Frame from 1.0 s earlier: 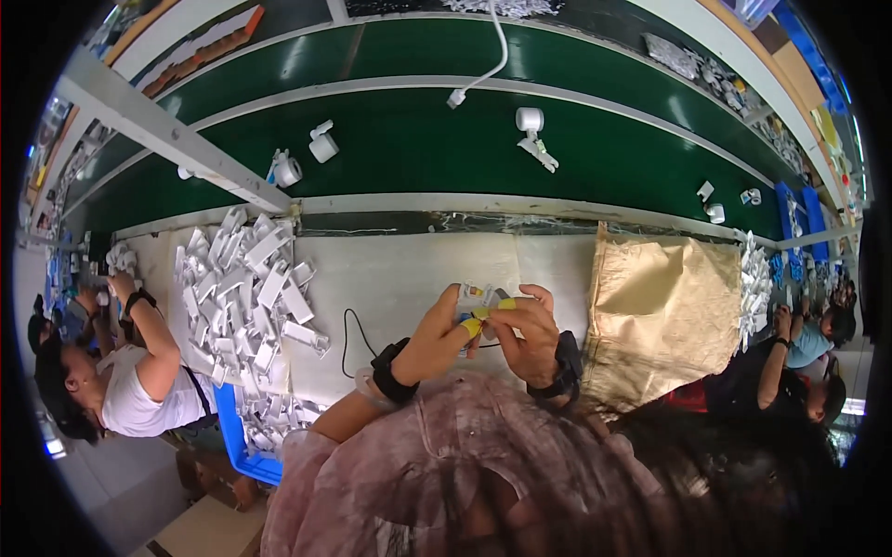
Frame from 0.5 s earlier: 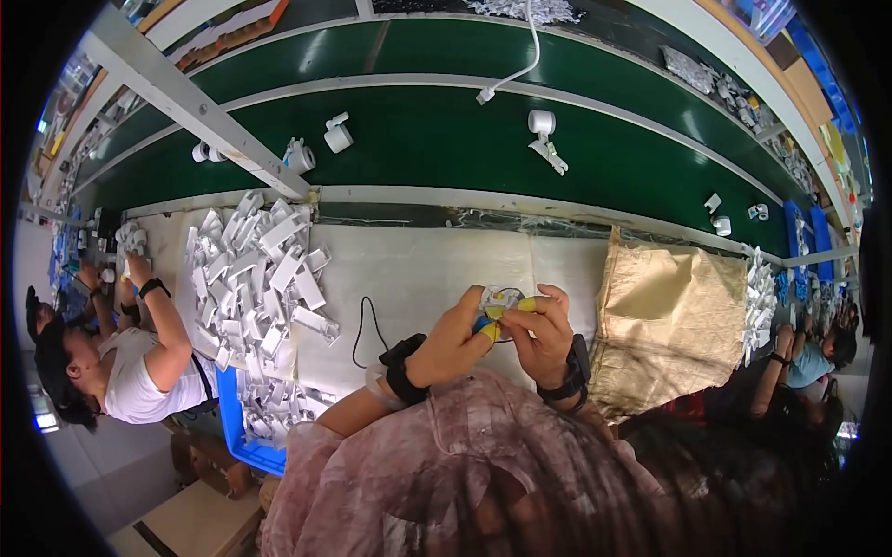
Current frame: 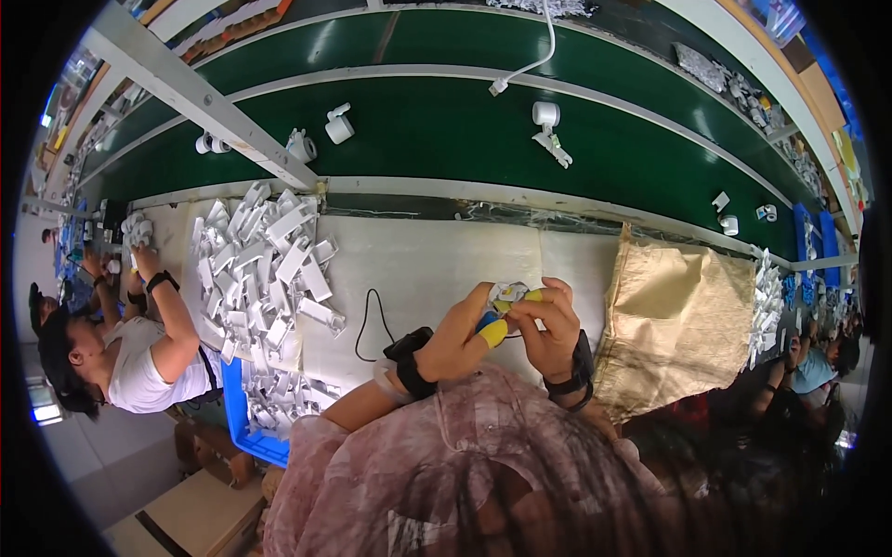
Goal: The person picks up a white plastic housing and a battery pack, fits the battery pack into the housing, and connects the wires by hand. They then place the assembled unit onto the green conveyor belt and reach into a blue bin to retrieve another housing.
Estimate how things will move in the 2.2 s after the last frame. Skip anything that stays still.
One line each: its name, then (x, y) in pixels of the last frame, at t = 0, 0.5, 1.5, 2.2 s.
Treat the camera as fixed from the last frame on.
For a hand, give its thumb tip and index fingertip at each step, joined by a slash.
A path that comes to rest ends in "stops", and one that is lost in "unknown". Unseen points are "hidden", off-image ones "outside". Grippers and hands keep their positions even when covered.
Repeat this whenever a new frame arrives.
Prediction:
white plastic housing with blue battery pack: (505, 299) (505, 300) (441, 158) (403, 129)
white plastic housing with blue battery pack: (549, 132) (549, 132) (549, 132) (492, 115)
left hand: (499, 326)/(505, 302) (499, 311)/(504, 298) (428, 155)/(432, 147) (442, 233)/(441, 212)
right hand: (515, 312)/(515, 306) (515, 309)/(514, 303) (523, 211)/(531, 189) (522, 174)/(521, 174)

